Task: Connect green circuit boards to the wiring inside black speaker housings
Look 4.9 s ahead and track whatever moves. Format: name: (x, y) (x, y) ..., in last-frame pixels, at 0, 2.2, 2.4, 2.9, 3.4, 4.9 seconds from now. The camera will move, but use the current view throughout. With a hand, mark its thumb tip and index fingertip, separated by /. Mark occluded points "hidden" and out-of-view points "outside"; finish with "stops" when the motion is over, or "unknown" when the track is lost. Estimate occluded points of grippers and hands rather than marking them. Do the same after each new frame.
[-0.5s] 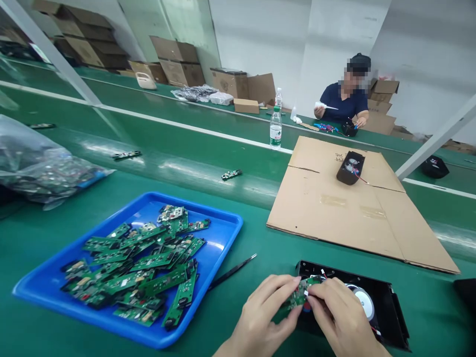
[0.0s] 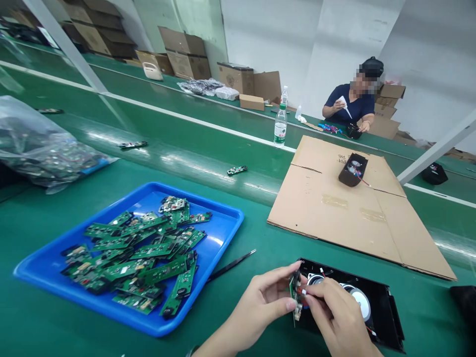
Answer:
green circuit board: (296, 296) hidden (286, 283) (280, 293) (290, 296) (294, 292)
right hand: (312, 297)/(304, 299) (370, 328)/(358, 330) (372, 317)/(357, 316) (339, 307)/(337, 313) (337, 300)/(337, 316) (339, 290)/(334, 289)

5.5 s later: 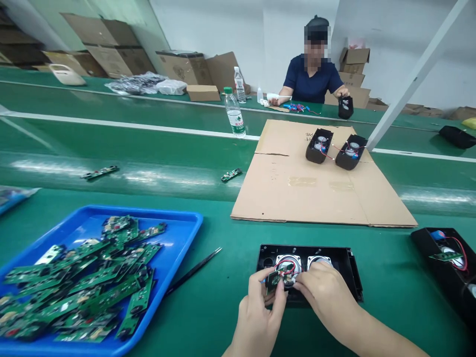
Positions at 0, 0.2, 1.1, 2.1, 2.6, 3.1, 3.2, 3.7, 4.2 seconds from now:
black speaker housing: (309, 275) (309, 275) (309, 275) (381, 277) (405, 281) (409, 278) (407, 278) (413, 261) (413, 261)
green circuit board: (281, 278) (283, 277) (282, 279) (381, 268) (413, 272) (431, 280) hidden hidden hidden
green circuit board: (231, 175) (231, 175) (231, 175) (231, 175) (246, 176) (255, 178) (257, 178) (268, 191) (265, 187)
left hand: (281, 282)/(276, 272) (283, 283)/(282, 270) (283, 281)/(287, 271) unknown
right hand: (299, 279)/(299, 291) (300, 276)/(297, 288) (293, 275)/(290, 273) (400, 315)/(413, 278) (421, 303)/(442, 288) (425, 285)/(432, 266) (399, 267)/(397, 244) (335, 179)/(336, 170) (326, 166)/(329, 160)

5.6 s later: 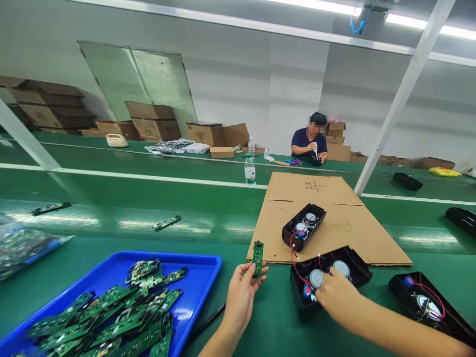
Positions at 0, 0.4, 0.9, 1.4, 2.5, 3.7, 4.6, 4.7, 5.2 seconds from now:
black speaker housing: (330, 277) (318, 318) (311, 312) stops
green circuit board: (257, 259) (238, 279) (251, 292) (246, 291) (256, 302) (295, 338) (298, 311) (297, 310) (299, 315)
left hand: (255, 264)/(253, 267) (238, 287)/(233, 292) (250, 308)/(242, 290) (254, 299)/(249, 294) (262, 320)/(267, 291) (303, 341)/(295, 326) (296, 321)/(296, 304) (295, 317)/(294, 301) (296, 323)/(304, 303)
right hand: (321, 298)/(321, 300) (266, 336)/(270, 313) (282, 279)/(277, 276) (270, 299)/(268, 310) (270, 304)/(265, 310) (324, 321)/(321, 336) (309, 314)/(311, 330) (309, 314)/(311, 330) (308, 310)/(308, 326)

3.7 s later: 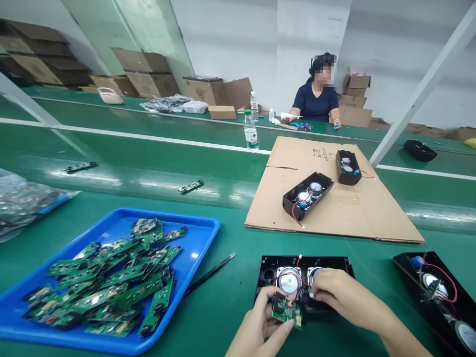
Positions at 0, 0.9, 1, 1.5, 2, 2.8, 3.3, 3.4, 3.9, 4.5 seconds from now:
green circuit board: (286, 310) (291, 285) (290, 284) (294, 287) (297, 287) (290, 281) (292, 283) (292, 283) (294, 287) (284, 268)
left hand: (295, 312)/(289, 294) (290, 290)/(292, 273) (289, 287)/(291, 271) (290, 292)/(301, 274) (290, 295)/(308, 278) (290, 283)/(288, 278) (293, 287)/(296, 282) (292, 288)/(296, 282) (293, 287)/(300, 283) (288, 258)/(286, 253)
right hand: (320, 292)/(315, 305) (305, 284)/(305, 298) (305, 284)/(306, 299) (304, 283)/(303, 294) (303, 280)/(297, 283) (308, 281)/(299, 285) (308, 282)/(301, 286) (307, 283)/(301, 286) (305, 283)/(298, 276) (321, 321)/(302, 262)

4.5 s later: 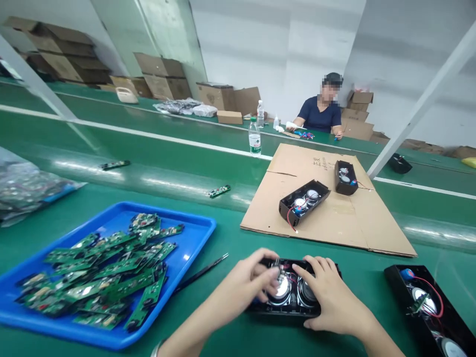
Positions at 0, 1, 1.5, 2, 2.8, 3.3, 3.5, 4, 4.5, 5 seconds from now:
black speaker housing: (295, 290) (409, 295) stops
black speaker housing: (304, 202) (305, 267) (308, 285) stops
green circuit board: (219, 190) (219, 190) (223, 191) (226, 210) (207, 245) (218, 253) (219, 258) (221, 271) (282, 296) (299, 271)
left hand: (279, 263)/(278, 258) (268, 267)/(277, 255) (238, 199)/(236, 192) (232, 221)/(239, 213) (248, 276)/(260, 258) (255, 291)/(264, 265) (259, 298)/(263, 268) (246, 295)/(254, 269) (287, 310)/(281, 297) (288, 283)/(288, 274)

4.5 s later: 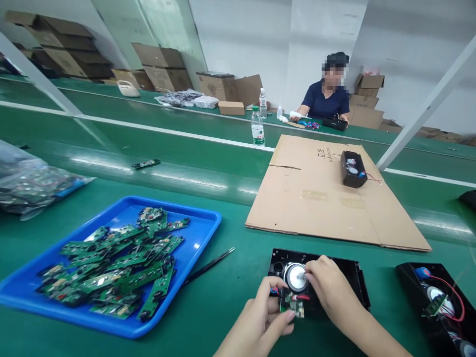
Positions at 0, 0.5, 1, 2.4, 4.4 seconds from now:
green circuit board: (292, 305) (302, 276) (301, 275) (294, 267) hidden
left hand: (295, 308)/(288, 293) (295, 279)/(296, 269) (297, 279)/(300, 266) (296, 278)/(297, 260) unknown
right hand: (309, 275)/(305, 283) (311, 275)/(311, 283) (313, 272)/(311, 282) (336, 285)/(326, 280) unknown

